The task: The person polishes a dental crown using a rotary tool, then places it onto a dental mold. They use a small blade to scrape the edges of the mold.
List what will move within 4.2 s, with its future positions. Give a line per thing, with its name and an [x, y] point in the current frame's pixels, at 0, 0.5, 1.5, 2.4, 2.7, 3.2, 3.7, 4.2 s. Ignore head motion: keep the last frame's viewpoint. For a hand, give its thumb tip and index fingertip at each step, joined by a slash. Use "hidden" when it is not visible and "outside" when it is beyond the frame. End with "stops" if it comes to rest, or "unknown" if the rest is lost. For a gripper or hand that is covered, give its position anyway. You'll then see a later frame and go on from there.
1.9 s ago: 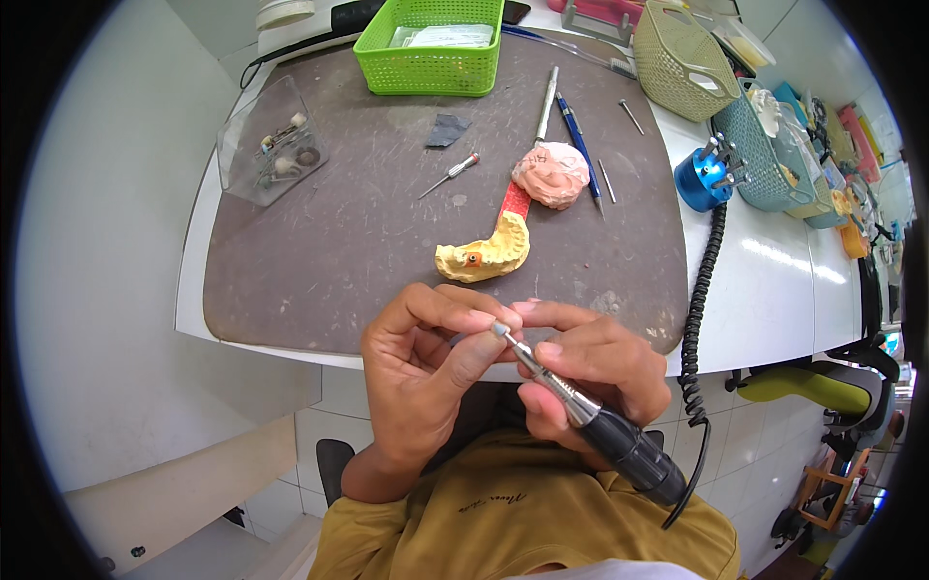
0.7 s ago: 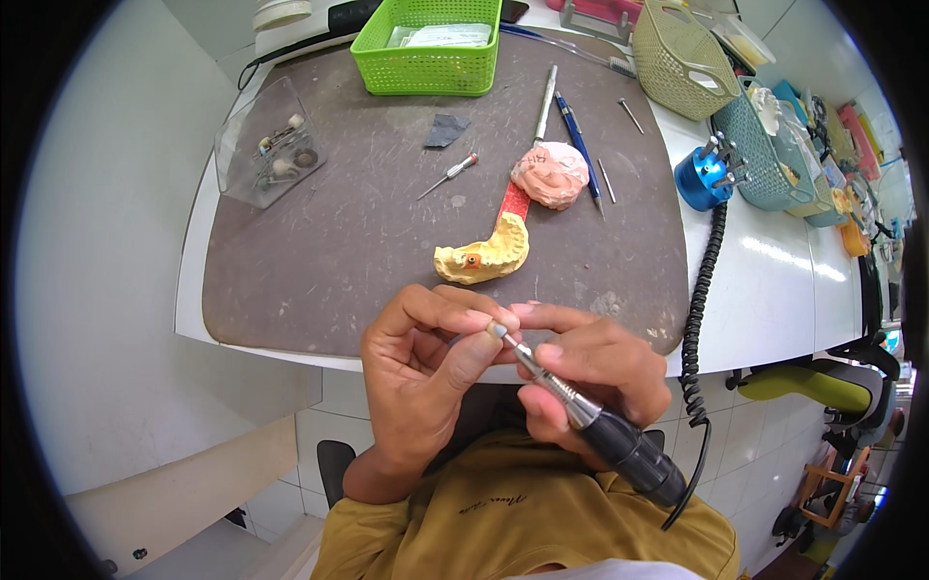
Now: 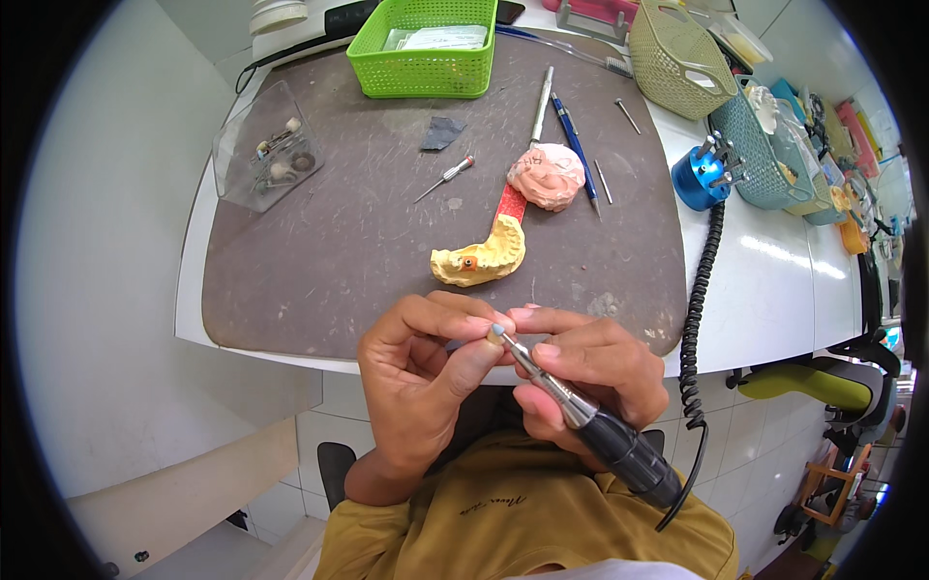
black and silver rotary handpiece: [594, 426] [592, 430] [593, 429] [599, 421] [596, 423] [594, 422] [594, 422] [587, 450]
left hand: [489, 349]/[473, 330] [490, 346]/[472, 336] [488, 347]/[469, 333] [485, 342]/[473, 322] [484, 344]/[475, 323] [488, 345]/[473, 330] [488, 344]/[470, 334] [469, 331]/[474, 305]
right hand: [499, 394]/[538, 348] [498, 397]/[534, 356] [502, 395]/[536, 352] [502, 387]/[540, 345] [502, 394]/[536, 352] [501, 391]/[539, 349] [504, 394]/[538, 352] [495, 431]/[523, 390]

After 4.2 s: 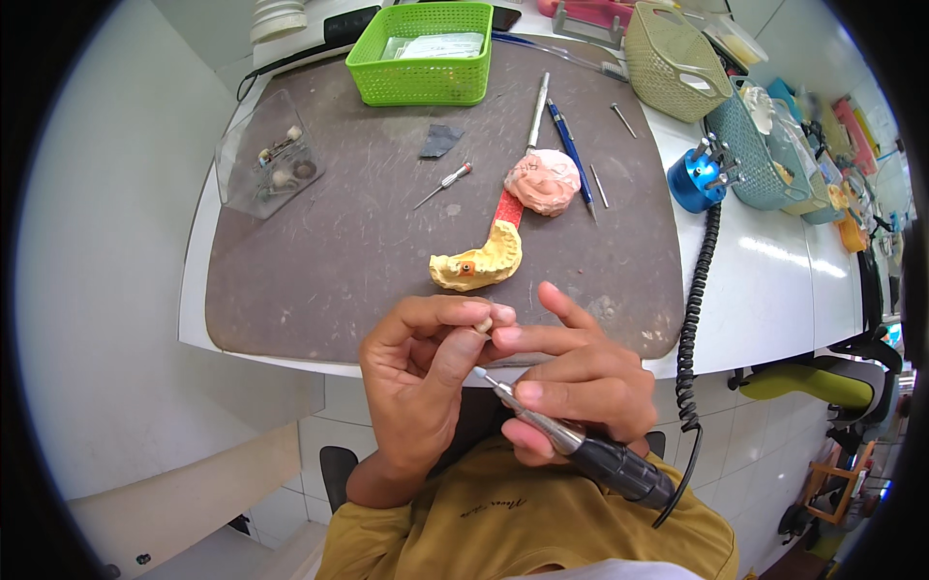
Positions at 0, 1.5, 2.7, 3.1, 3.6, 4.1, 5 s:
black and silver rotary handpiece: [584, 449] [589, 430] stops
left hand: [467, 334]/[472, 309] [478, 346]/[464, 335] [478, 346]/[462, 343] [480, 346]/[463, 339] [472, 338]/[460, 334] [477, 341]/[463, 333] [476, 343]/[467, 326]
right hand: [494, 432]/[520, 392] [496, 391]/[530, 351] stops

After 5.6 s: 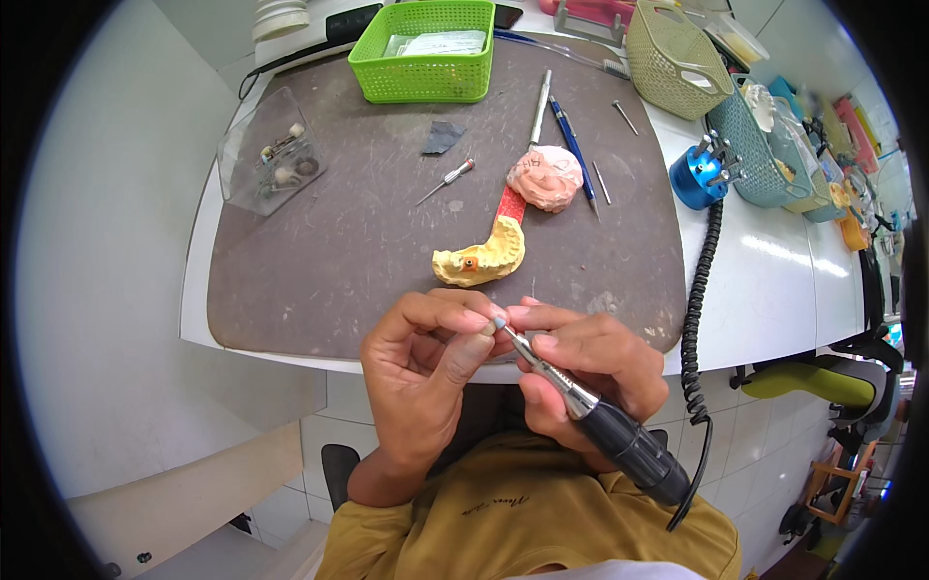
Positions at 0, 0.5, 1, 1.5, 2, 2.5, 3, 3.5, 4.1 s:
left hand: [481, 338]/[468, 322] [479, 339]/[463, 324] [480, 337]/[465, 325] [480, 337]/[464, 322] [479, 339]/[467, 323] [478, 335]/[458, 303] [481, 336]/[441, 283] [479, 335]/[441, 275] [486, 338]/[441, 266]

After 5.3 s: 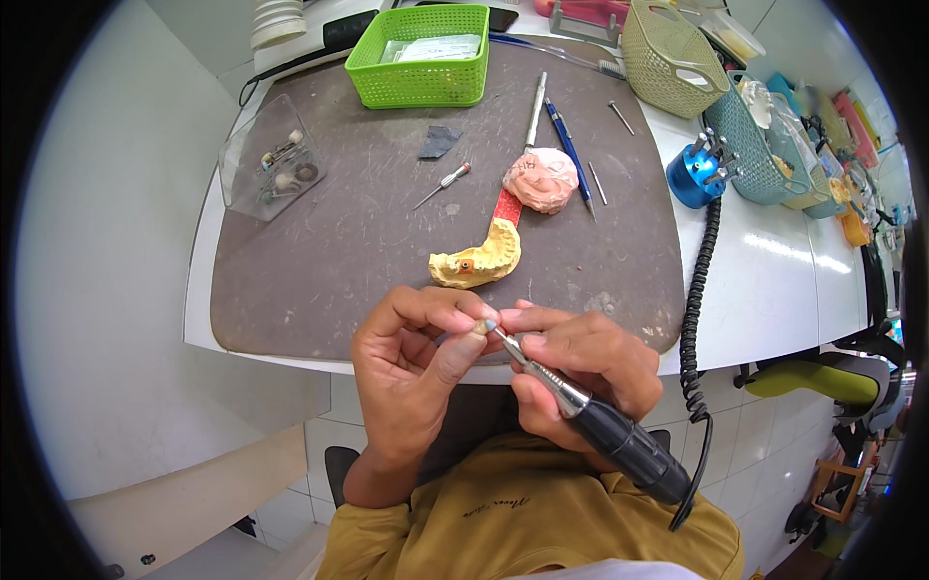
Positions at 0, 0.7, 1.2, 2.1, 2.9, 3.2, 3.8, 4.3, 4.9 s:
black and silver rotary handpiece: [594, 416] [589, 420] [590, 421] [583, 439] [588, 422] stops
left hand: [476, 337]/[457, 324] [474, 338]/[457, 331] [476, 339]/[458, 329] [477, 328]/[472, 310] [480, 340]/[466, 329] stops
right hand: [499, 375]/[524, 341] [499, 380]/[526, 344] [501, 376]/[526, 342] [488, 402]/[517, 369] [499, 382]/[528, 348] [497, 380]/[527, 345] [505, 379]/[528, 340] [501, 380]/[528, 343] [495, 377]/[527, 344]

